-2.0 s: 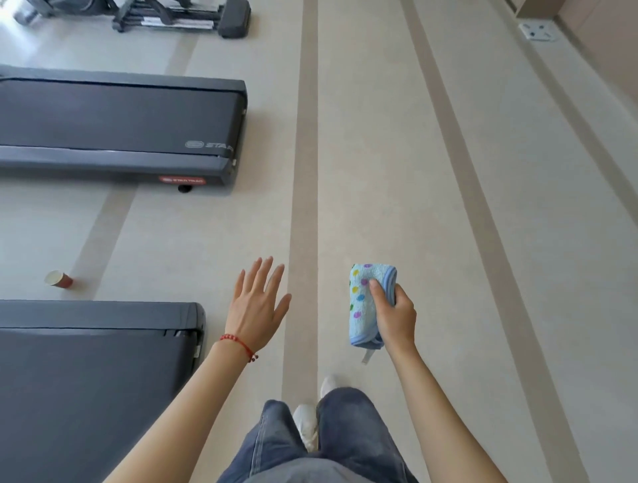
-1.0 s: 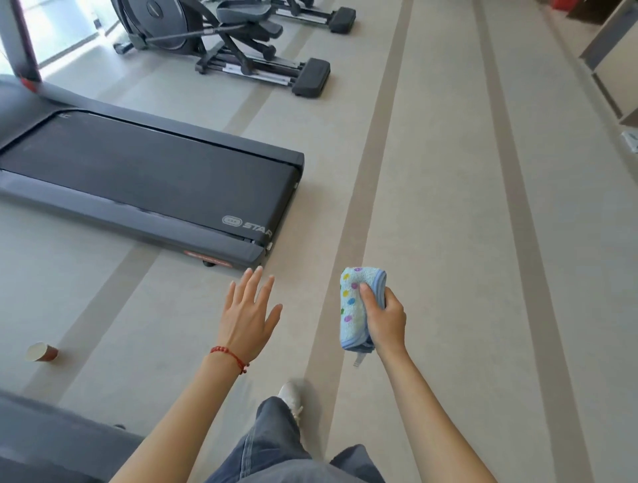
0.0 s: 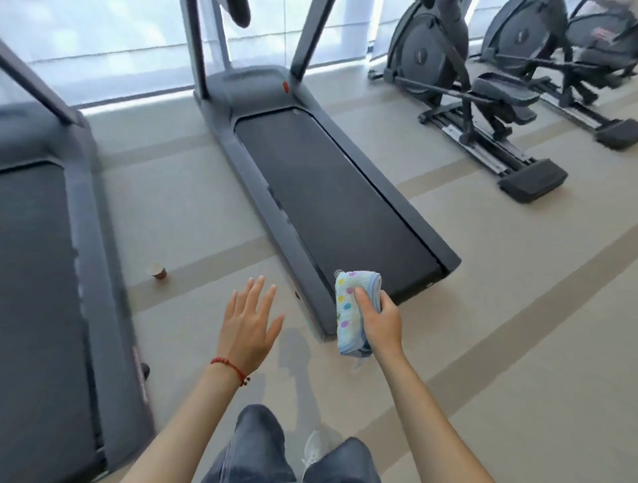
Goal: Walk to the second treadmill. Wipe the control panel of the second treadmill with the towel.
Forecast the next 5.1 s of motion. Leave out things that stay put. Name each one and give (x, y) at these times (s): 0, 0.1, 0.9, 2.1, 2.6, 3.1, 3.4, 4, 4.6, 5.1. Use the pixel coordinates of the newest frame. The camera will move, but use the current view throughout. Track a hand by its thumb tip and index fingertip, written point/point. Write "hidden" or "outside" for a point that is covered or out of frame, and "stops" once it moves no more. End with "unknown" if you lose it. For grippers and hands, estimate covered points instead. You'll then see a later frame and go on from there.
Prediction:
light blue polka-dot towel: (357, 312) (331, 294) (194, 147) outside outside outside outside outside outside outside
left hand: (282, 303)/(270, 294) (256, 292)/(245, 287) (126, 152)/(123, 162) outside outside outside outside outside outside outside
right hand: (355, 287)/(356, 293) (327, 270)/(329, 278) (186, 130)/(194, 142) outside outside outside outside outside outside outside

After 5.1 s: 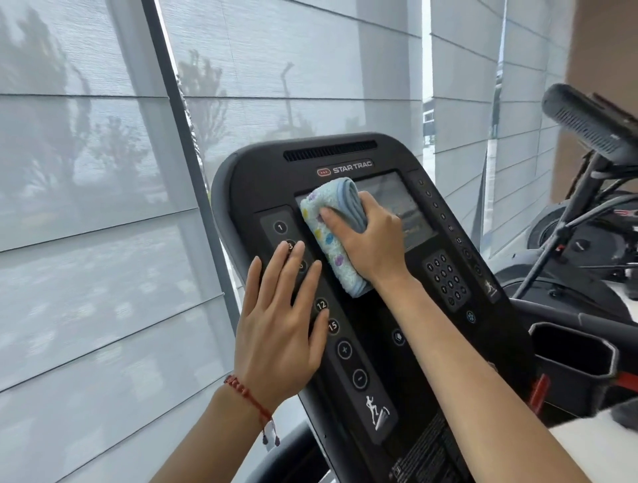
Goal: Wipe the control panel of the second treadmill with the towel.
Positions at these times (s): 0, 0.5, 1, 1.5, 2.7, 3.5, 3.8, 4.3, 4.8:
light blue polka-dot towel: (337, 235) (392, 194) (340, 229) (416, 196) (384, 229) (308, 256) (338, 340) (330, 330) (300, 239)
left hand: (322, 304)/(313, 262) (320, 301)/(314, 265) (318, 301)/(313, 264) (320, 305)/(315, 266) (313, 302)/(305, 261) outside outside outside outside
right hand: (321, 209)/(344, 220) (386, 171)/(395, 189) (328, 207)/(344, 220) (415, 174)/(421, 190) (377, 200)/(383, 216) (294, 231)/(309, 244) (320, 310)/(338, 318) (315, 307)/(336, 313) (282, 212)/(303, 226)

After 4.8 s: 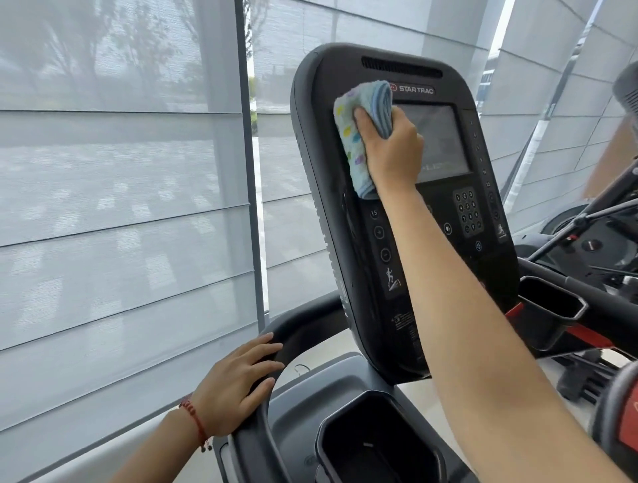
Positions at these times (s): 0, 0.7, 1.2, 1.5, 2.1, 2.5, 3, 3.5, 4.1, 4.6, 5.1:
light blue polka-dot towel: (363, 138) (395, 296) (447, 223) (405, 236) (498, 216) (423, 265) (505, 260) (463, 286) (513, 261) (497, 192) (477, 138)
left hand: (275, 370)/(286, 364) (319, 321)/(320, 299) (383, 263)/(381, 233) (381, 262)/(381, 233) (380, 258)/(381, 229) (380, 260)/(381, 230) (379, 258)/(380, 230) (379, 256)/(380, 229) (380, 255)/(380, 228) (380, 207)/(382, 197) (379, 203)/(380, 196)
right hand: (357, 108)/(367, 128) (391, 270)/(397, 277) (449, 198)/(450, 212) (408, 213)/(416, 230) (501, 196)/(498, 210) (421, 242)/(426, 258) (509, 239)/(506, 250) (466, 263)/(465, 273) (525, 239)/(518, 252) (506, 170)/(497, 186) (483, 117)/(478, 135)

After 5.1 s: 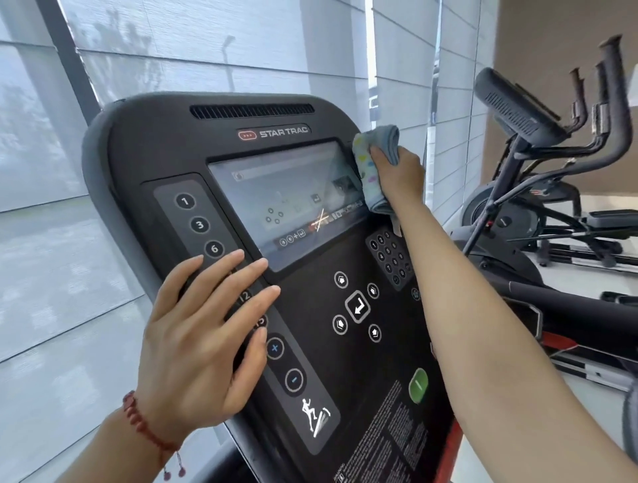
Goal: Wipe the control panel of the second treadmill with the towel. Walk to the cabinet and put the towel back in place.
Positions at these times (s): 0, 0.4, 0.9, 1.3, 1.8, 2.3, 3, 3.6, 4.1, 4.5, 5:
light blue polka-dot towel: (376, 168) (432, 250) (409, 297) (355, 342) (293, 443) outside hidden hidden hidden hidden hidden
left hand: (262, 308)/(268, 285) (259, 309)/(269, 283) (263, 313)/(269, 287) (250, 322)/(246, 286) (193, 472)/(169, 401) outside unknown
right hand: (373, 145)/(376, 164) (429, 226)/(428, 242) (405, 268)/(404, 276) (344, 307)/(350, 319) (274, 401)/(296, 398) outside unknown

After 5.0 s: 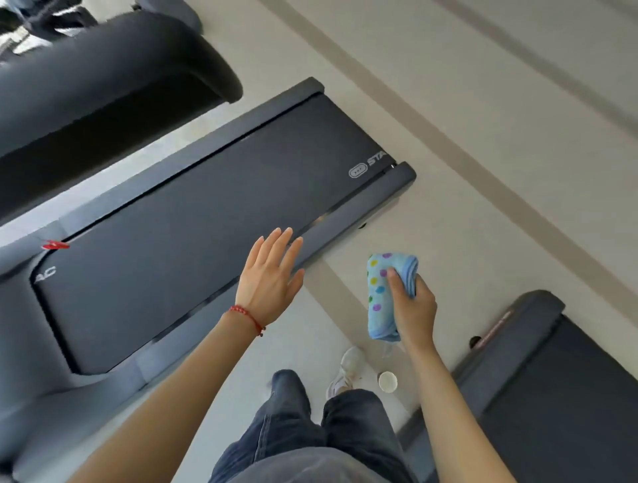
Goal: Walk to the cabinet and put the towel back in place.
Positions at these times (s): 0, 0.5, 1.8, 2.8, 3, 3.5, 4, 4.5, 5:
light blue polka-dot towel: (390, 296) (526, 281) outside outside outside outside outside outside outside
left hand: (301, 268)/(293, 246) (454, 220)/(444, 202) outside/(636, 47) outside outside outside outside outside outside
right hand: (391, 269)/(390, 270) (535, 258)/(527, 266) outside outside outside outside outside outside outside

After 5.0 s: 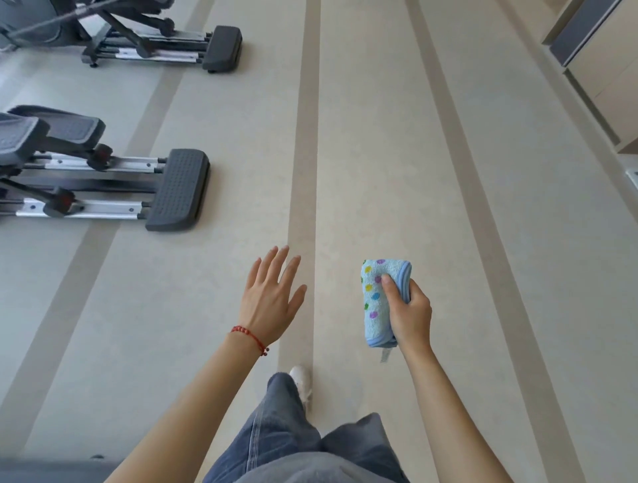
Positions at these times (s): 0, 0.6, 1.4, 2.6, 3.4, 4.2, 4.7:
light blue polka-dot towel: (384, 302) (371, 127) (352, 12) outside outside outside outside
left hand: (303, 280)/(294, 263) (318, 108)/(307, 116) outside/(309, 6) outside outside outside outside
right hand: (384, 275)/(382, 287) (371, 110)/(370, 118) outside/(352, 6) outside outside outside outside

